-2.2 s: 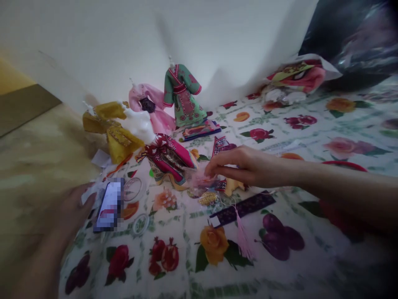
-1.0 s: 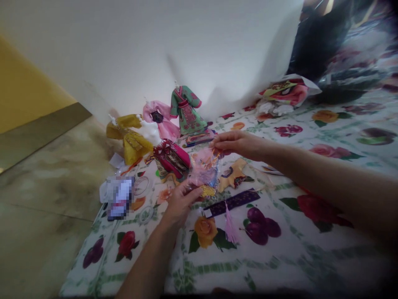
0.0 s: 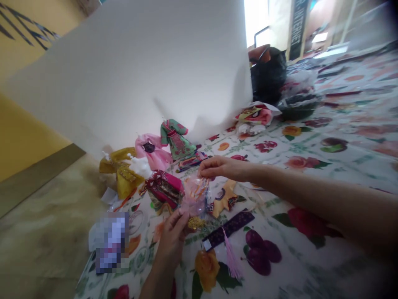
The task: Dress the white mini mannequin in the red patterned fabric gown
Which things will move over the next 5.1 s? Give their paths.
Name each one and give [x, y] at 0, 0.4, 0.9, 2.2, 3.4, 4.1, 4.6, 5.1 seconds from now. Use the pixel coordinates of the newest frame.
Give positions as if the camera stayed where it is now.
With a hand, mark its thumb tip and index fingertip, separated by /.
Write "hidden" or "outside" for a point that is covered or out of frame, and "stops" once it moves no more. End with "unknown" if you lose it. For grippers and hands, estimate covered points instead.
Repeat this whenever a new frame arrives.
clear plastic bag of pink and gold trims: [196, 202] [196, 204] [195, 208] [189, 208] [186, 205] [183, 205] [184, 205] [187, 209]
left hand: [190, 213]/[190, 211] [192, 214]/[192, 210] [178, 210]/[188, 206] [166, 207]/[196, 205] [166, 205]/[193, 204] [164, 205]/[192, 204] [164, 205]/[191, 205] [169, 205]/[196, 205]
right hand: [200, 175]/[202, 179] [203, 186]/[202, 188] [201, 182]/[203, 184] [197, 188]/[197, 193] [199, 180]/[194, 182] [201, 172]/[198, 173] [201, 170]/[201, 173] [200, 180]/[198, 183]

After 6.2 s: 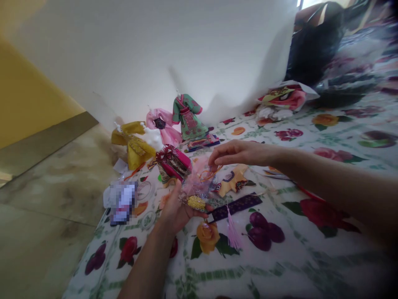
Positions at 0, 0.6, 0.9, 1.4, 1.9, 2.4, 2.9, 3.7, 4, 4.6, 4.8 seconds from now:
right hand: [216, 165]/[210, 168] [221, 173]/[212, 177] [223, 159]/[213, 161] [225, 152]/[217, 154] [224, 155]/[216, 156] [223, 156]/[215, 157] [222, 158]/[215, 159] [221, 161]/[214, 162] [226, 155]/[221, 156] [229, 162]/[226, 163] [229, 163]/[225, 164]

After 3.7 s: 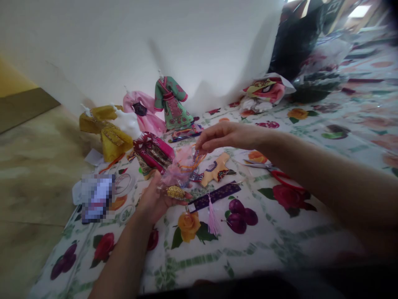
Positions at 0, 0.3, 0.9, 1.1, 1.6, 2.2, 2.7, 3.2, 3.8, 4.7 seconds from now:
clear plastic bag of pink and gold trims: [178, 174] [178, 173] [177, 175] [178, 176] [179, 174] [172, 173] [173, 182] [179, 184] [171, 186] [171, 186]
dark purple patterned fabric strip: [215, 196] [215, 196] [215, 196] [215, 196] [215, 196] [215, 196] [215, 196] [215, 196] [210, 193] [216, 169]
left hand: [161, 170]/[185, 175] [161, 170]/[184, 175] [166, 171]/[185, 177] [166, 171]/[185, 177] [170, 174]/[181, 174] [164, 175]/[162, 174] [166, 184]/[165, 172] [171, 183]/[170, 177] [194, 199]/[196, 195] [193, 198]/[195, 195]
right hand: [203, 149]/[197, 151] [209, 144]/[204, 145] [211, 151]/[209, 153] [211, 152]/[208, 154] [214, 152]/[207, 153] [212, 157]/[207, 158] [213, 167]/[211, 170] [221, 193]/[222, 191] [226, 178]/[219, 183] [219, 164]/[207, 166]

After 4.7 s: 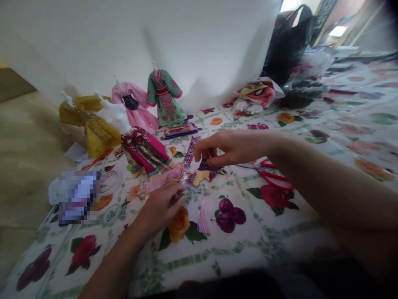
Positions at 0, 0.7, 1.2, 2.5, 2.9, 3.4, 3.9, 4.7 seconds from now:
dark purple patterned fabric strip: [209, 168] [198, 188] [192, 197] [135, 186] [136, 187] [137, 187] [141, 189] [151, 206]
small peach garment with patterned trim: [201, 176] [201, 176] [201, 176] [205, 167] stops
left hand: [184, 197]/[186, 194] [190, 201]/[186, 203] [191, 206]/[198, 188] [125, 177]/[127, 184] [126, 177]/[127, 185] [130, 178]/[130, 187] [135, 180]/[136, 186] [158, 186]/[155, 194]
right hand: [212, 163]/[200, 164] [197, 183]/[192, 188] [197, 189]/[184, 198] [218, 164]/[222, 167] [211, 180]/[212, 187] [205, 176]/[210, 181] [206, 189]/[205, 194] [195, 186]/[198, 189]

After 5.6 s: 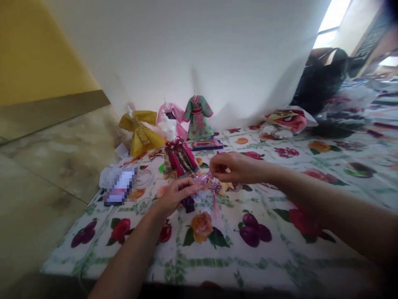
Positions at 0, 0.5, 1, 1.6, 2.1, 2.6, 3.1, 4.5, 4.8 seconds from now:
clear plastic bag of pink and gold trims: [201, 184] [200, 185] [202, 184] [202, 184] [202, 183] [200, 185] [201, 184] [192, 187] [192, 187]
dark purple patterned fabric strip: [188, 203] [191, 204] [192, 204] [193, 205] [192, 206] [192, 206] [189, 201] [168, 187] [163, 185]
left hand: [198, 187]/[193, 194] [200, 188]/[195, 196] [202, 189]/[194, 196] [202, 190]/[195, 198] [201, 191]/[197, 198] [201, 191]/[196, 199] [192, 178]/[193, 191] [160, 159]/[166, 170] [155, 157]/[161, 168]
right hand: [219, 175]/[218, 176] [195, 141]/[196, 142] [186, 135]/[188, 135] [191, 134]/[193, 134] [184, 137]/[185, 137] [196, 135]/[198, 135] [233, 173]/[233, 176] [212, 178]/[207, 178] [214, 183]/[215, 187]

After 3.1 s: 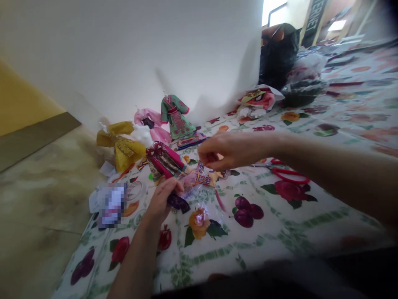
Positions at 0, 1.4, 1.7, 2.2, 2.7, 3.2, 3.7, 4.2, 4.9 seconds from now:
clear plastic bag of pink and gold trims: [190, 183] [182, 188] [182, 188] [185, 187] stops
dark purple patterned fabric strip: [178, 203] [153, 195] [148, 195] [169, 203] [178, 206] hidden hidden hidden [183, 195]
left hand: [176, 179]/[181, 192] [137, 170]/[148, 179] [134, 169]/[143, 178] [175, 188]/[175, 190] [179, 196]/[178, 199] [179, 196]/[178, 199] [181, 197]/[180, 198] [180, 197]/[180, 199] [194, 192]/[193, 184]
right hand: [212, 165]/[212, 167] [199, 173]/[195, 175] [202, 178]/[205, 181] [207, 177]/[209, 180] [206, 170]/[204, 173] [199, 182]/[198, 187] [199, 188]/[200, 190] [206, 171]/[209, 172] [191, 179]/[194, 179]

